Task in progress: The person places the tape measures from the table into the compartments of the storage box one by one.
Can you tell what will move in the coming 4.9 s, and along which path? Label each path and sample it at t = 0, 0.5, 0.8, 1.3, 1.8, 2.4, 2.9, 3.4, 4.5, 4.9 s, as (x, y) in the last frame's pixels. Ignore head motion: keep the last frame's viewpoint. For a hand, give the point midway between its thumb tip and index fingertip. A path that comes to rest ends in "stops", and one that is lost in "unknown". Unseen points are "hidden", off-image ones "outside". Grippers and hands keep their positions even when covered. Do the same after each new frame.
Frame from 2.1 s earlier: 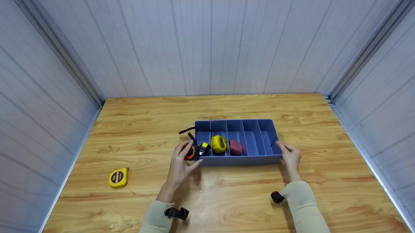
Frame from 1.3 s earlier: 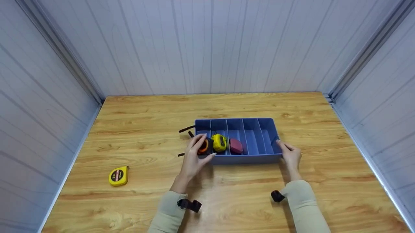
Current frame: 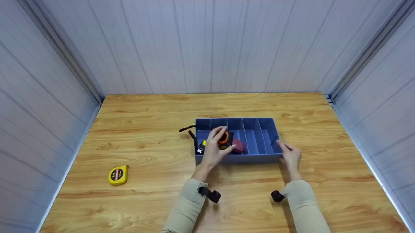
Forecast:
black and orange tape measure: (225, 138) (234, 136) (240, 135) (249, 133) (256, 132) (258, 134) (257, 136) (256, 138) (256, 145) (254, 146)
left hand: (229, 134) (238, 132) (244, 131) (252, 130) (259, 130) (261, 133) (260, 135) (259, 138) stops

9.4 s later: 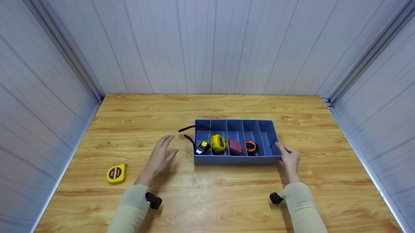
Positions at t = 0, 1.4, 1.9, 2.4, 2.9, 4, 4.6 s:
left hand: (173, 141) (144, 151) (138, 154) (134, 156) (130, 161) (121, 167) (119, 167)

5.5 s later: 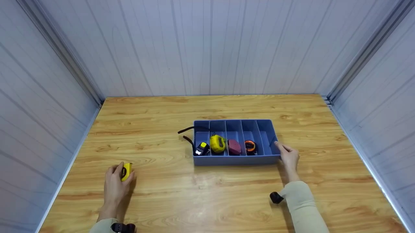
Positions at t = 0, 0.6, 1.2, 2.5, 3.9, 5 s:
yellow tape measure with round black label: (124, 172) (134, 169) (145, 166) (168, 158) (188, 148) (206, 141)
left hand: (126, 166) (135, 164) (147, 160) (171, 152) (190, 142) (209, 135)

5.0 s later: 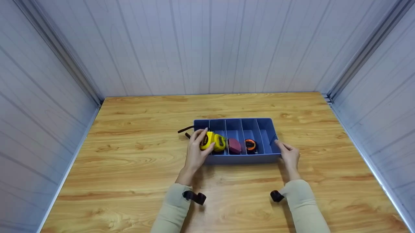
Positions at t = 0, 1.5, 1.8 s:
yellow tape measure with round black label: (206, 140) (241, 129) (249, 127)
left hand: (209, 134) (244, 124) (251, 122)

